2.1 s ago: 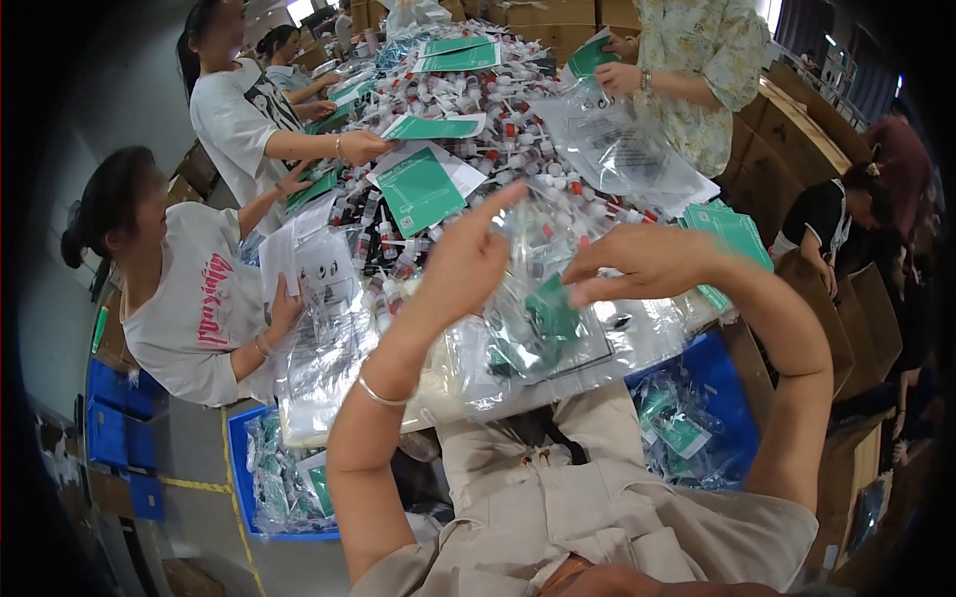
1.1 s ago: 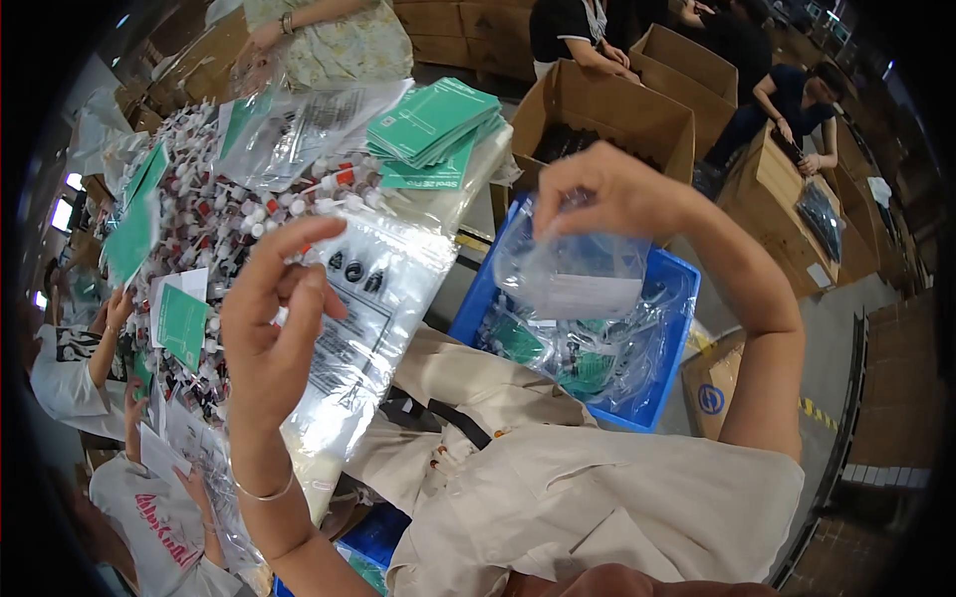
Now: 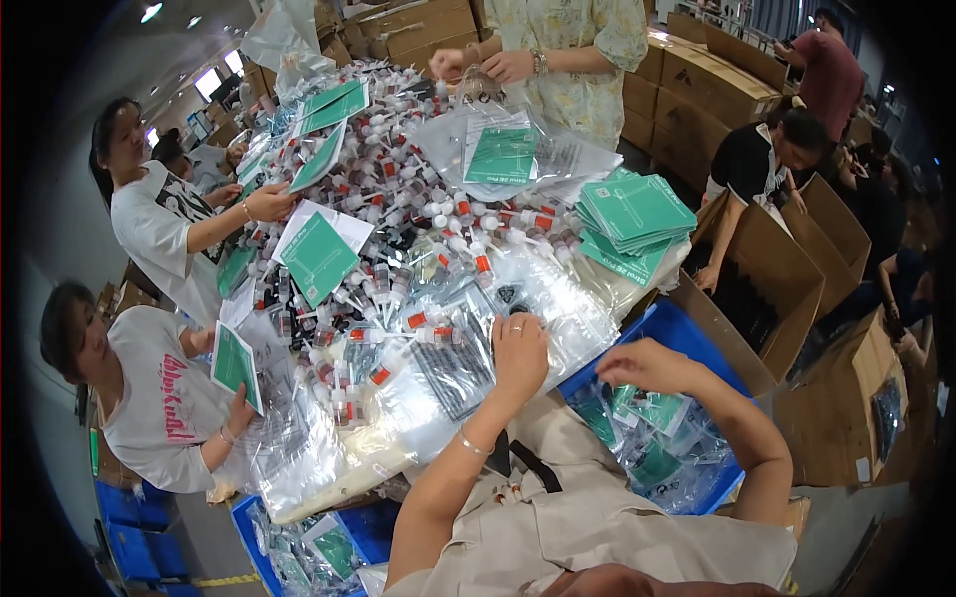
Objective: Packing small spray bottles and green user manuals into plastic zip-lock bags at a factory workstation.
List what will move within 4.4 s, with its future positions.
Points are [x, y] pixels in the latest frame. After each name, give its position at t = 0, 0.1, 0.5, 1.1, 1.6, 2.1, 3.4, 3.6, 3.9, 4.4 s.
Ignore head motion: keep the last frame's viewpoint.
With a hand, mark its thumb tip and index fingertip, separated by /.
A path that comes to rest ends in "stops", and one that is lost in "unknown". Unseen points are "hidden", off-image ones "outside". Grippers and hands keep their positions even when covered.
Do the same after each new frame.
clear printed zip-lock bag: [485, 346] [483, 345] [480, 351] [484, 358] [474, 360] [476, 357] [493, 349] [474, 348] [476, 347] [465, 348]
green manual with white leaflet: [320, 257] [320, 257] [320, 257] [320, 257] [320, 257] [320, 257] [320, 257] [318, 259] [341, 255] [600, 296]
left hand: [546, 337]/[539, 326] [539, 337]/[535, 331] [539, 359]/[533, 349] [503, 347]/[507, 338] [495, 336]/[487, 340] [504, 341]/[508, 309] [515, 359]/[522, 308] [517, 358]/[520, 309] [517, 355]/[519, 308] [511, 339]/[497, 287]
right hand: [608, 386]/[600, 375] [585, 347]/[582, 345] [549, 325]/[549, 336] [500, 340]/[514, 349] [503, 335]/[514, 346] [531, 324]/[540, 345] [394, 266]/[413, 233] [360, 260]/[371, 262] [387, 237]/[387, 234] [647, 233]/[653, 242]

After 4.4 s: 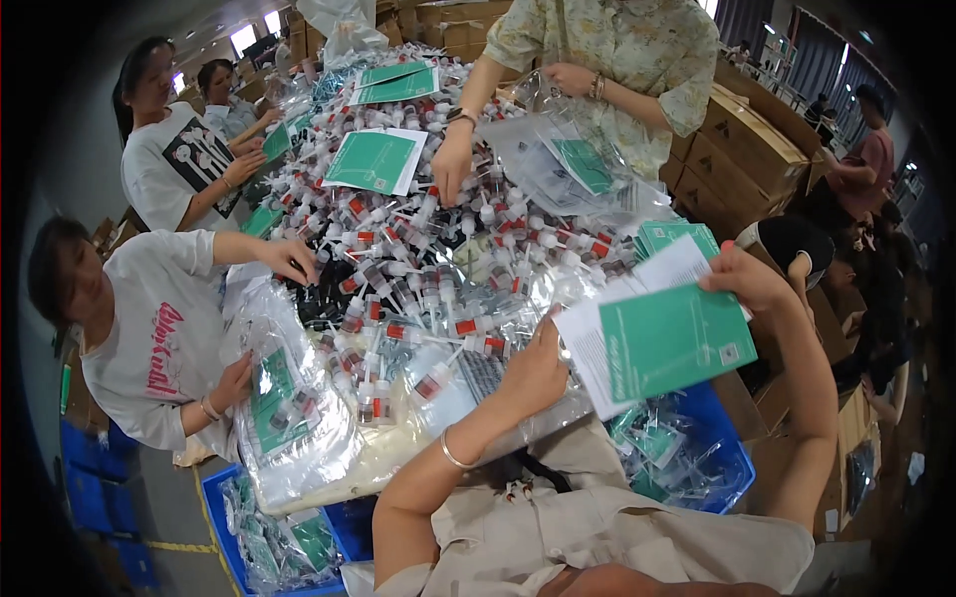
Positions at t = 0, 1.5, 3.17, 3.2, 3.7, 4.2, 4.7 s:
clear printed zip-lock bag: [523, 366] [539, 353] [531, 353] [537, 350] [536, 365] [526, 369] [536, 363]
green manual with white leaflet: [665, 336] [598, 352] [519, 350] [527, 347] [511, 370] [498, 378] [513, 370]
small bottle with red label: [433, 384] [433, 384] [430, 397] [433, 394] [602, 319] [502, 363] [518, 359]
left hand: [558, 360]/[552, 307] [599, 356]/[595, 296] [596, 344]/[585, 298] [596, 347]/[587, 299] [573, 341]/[554, 288] [560, 343]/[540, 286] [578, 365]/[568, 313]
right hand: [700, 283]/[702, 291] [629, 313]/[635, 321] [455, 390]/[433, 374] [442, 399]/[420, 387] [602, 317]/[592, 316] [573, 298]/[567, 303] [470, 243]/[463, 237]

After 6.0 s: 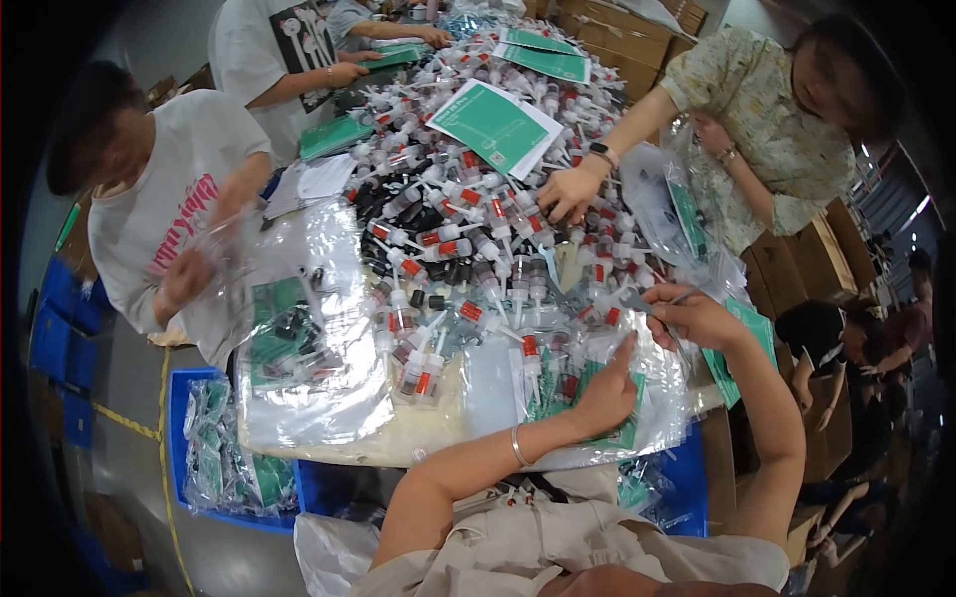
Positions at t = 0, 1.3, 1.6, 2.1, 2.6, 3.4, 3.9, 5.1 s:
clear printed zip-lock bag: [586, 391] [581, 392] [581, 391] [576, 399] [576, 399] [636, 410] [669, 362] [664, 534]
green manual with white leaflet: [583, 398] [584, 398] [583, 398] [578, 404] [580, 403] [616, 414] [622, 410] [634, 538]
small black plastic caps: hidden [438, 281] [458, 271] [413, 214] [418, 217] [634, 339] hidden hidden
left hand: [628, 385]/[633, 336] [623, 390]/[623, 363] [622, 389]/[625, 360] [623, 390]/[633, 352] [625, 393]/[636, 359] [643, 351]/[655, 283] [656, 244]/[673, 181] [612, 438]/[617, 422]
right hand: [654, 314]/[642, 310] [461, 294]/[454, 283] [457, 280]/[452, 271] [431, 232]/[419, 221] [431, 228]/[424, 220] [624, 363]/[623, 346] [695, 336]/[705, 318] [650, 592]/[646, 582]

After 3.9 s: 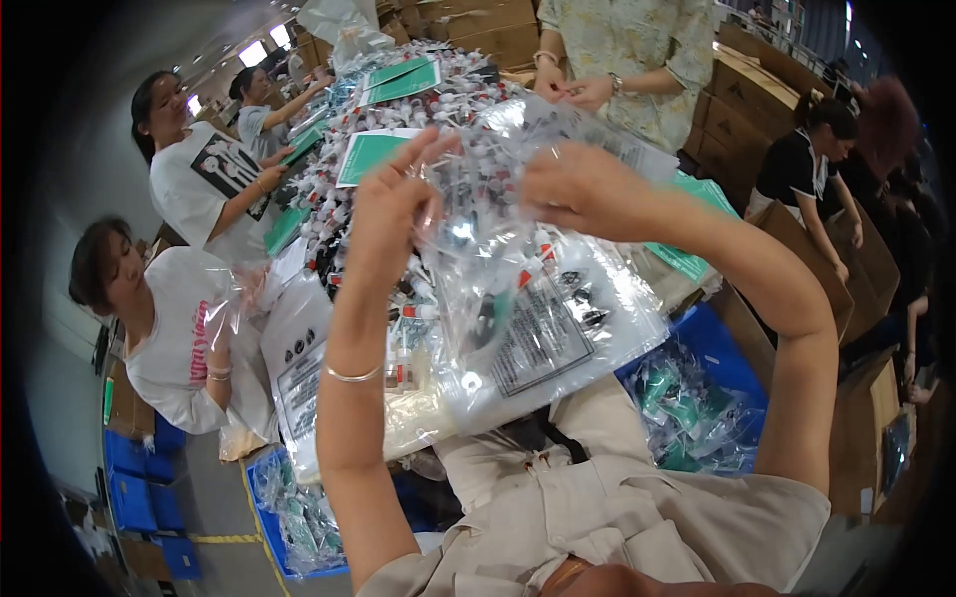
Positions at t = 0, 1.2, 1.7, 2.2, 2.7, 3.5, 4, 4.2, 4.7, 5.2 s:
clear printed zip-lock bag: [481, 261] [676, 411] stops
green manual with white leaflet: [490, 321] [675, 454] [675, 454] [675, 454] hidden hidden hidden hidden hidden hidden
clear printed zip-lock bag: [553, 331] [553, 331] [553, 331] [538, 322] [540, 329] [547, 323] [540, 323] [541, 329] [529, 335] [530, 340]
green user manual: hidden hidden hidden hidden hidden [370, 300] [370, 300] [370, 300] [350, 268] [389, 225]
left hand: [430, 186]/[437, 132] [579, 360]/[583, 345] [600, 314]/[589, 302] [591, 323]/[581, 313] [567, 305]/[570, 304] [565, 301]/[576, 269] [556, 324]/[566, 286] [556, 334]/[565, 328] [570, 329]/[576, 313] [564, 318]/[573, 294]
right hand: [536, 228]/[538, 208] [734, 506]/[728, 497] [663, 394]/[652, 381] [605, 294]/[606, 302] [568, 294]/[574, 311] [612, 287]/[622, 310] [583, 277]/[594, 265] [445, 306]/[442, 276] [381, 242]/[394, 234] [418, 199]/[426, 186]

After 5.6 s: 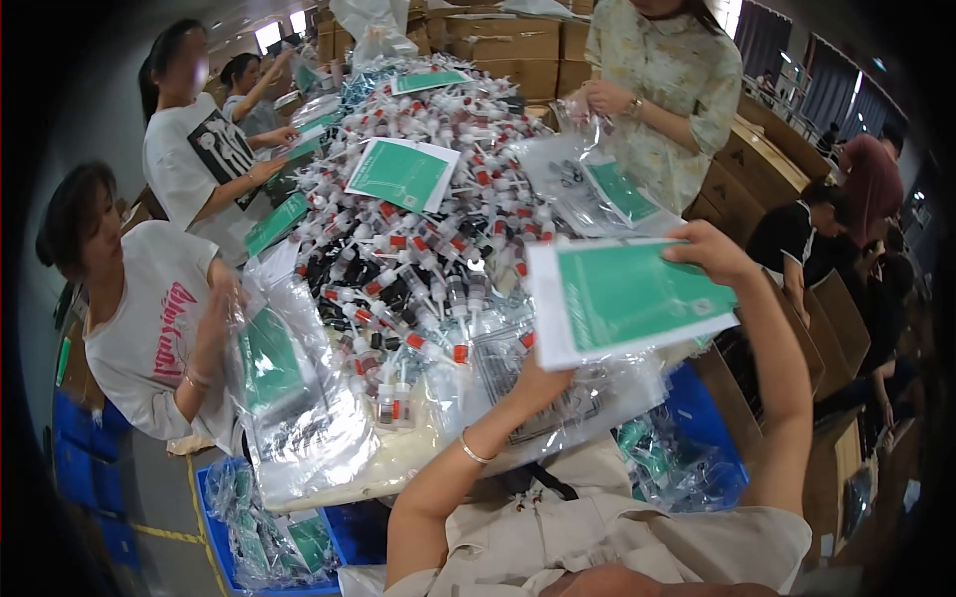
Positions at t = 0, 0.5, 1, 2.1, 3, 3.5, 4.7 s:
clear printed zip-lock bag: [560, 391] [572, 382] [561, 368] [567, 371] [568, 373] [569, 379] [556, 369]
green user manual: [642, 294] [667, 304] [672, 352] [633, 372] [601, 366] [567, 380] [539, 368]
white printed leaflet: [620, 303] [651, 306] [668, 368] [635, 383] [604, 375] hidden hidden
small bottle with red label: hidden hidden hidden [524, 314] [524, 314] [495, 316] [569, 364]
left hand: [569, 358]/[571, 323] [597, 376]/[612, 315] [617, 377]/[626, 312] [647, 371]/[638, 308] [646, 368]/[626, 313] [614, 380]/[594, 337] [612, 362]/[614, 303]
right hand: [665, 255]/[661, 255] [694, 278]/[694, 283] [671, 305]/[670, 302] [648, 327]/[643, 329] [630, 320]/[623, 320] [502, 341]/[496, 337] [582, 384]/[560, 374]

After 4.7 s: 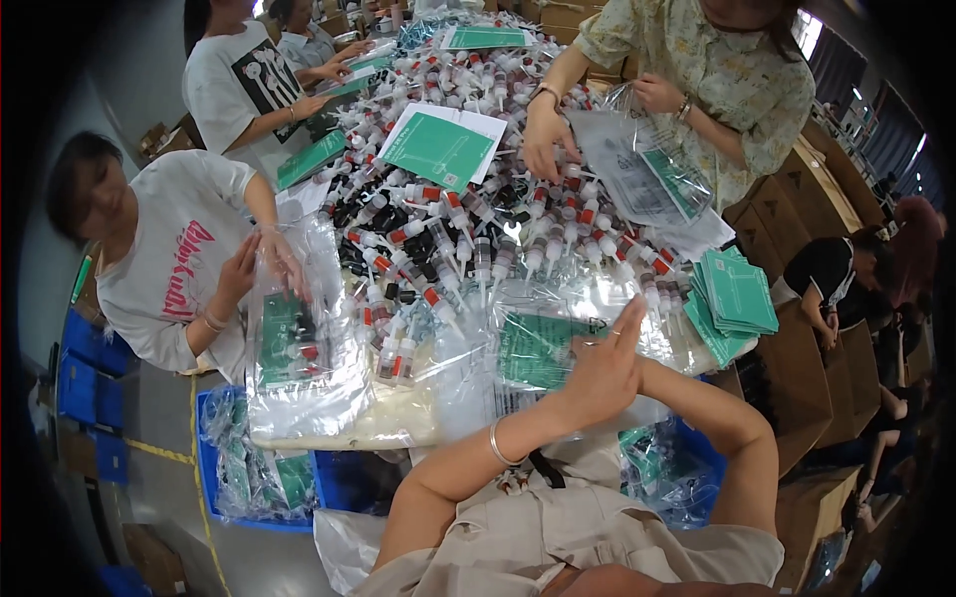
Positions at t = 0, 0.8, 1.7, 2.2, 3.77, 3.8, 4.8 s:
small bottle with red label: [583, 351] [536, 336] [536, 352] [539, 349] [542, 347] [542, 347] [548, 343]
small metal wrench and black cap: hidden hidden hidden hidden [526, 255] [526, 255] [467, 264]
left hand: [626, 360]/[642, 300] [600, 337]/[588, 282] [596, 368]/[594, 321] [598, 371]/[594, 322] [602, 371]/[601, 324] [602, 371]/[601, 324] [606, 370]/[607, 335]
right hand: [592, 373]/[571, 359] [579, 367]/[553, 345] [529, 228]/[535, 229] [532, 237]/[527, 231] [537, 266]/[532, 250] [537, 268]/[532, 251] [476, 278]/[478, 275]

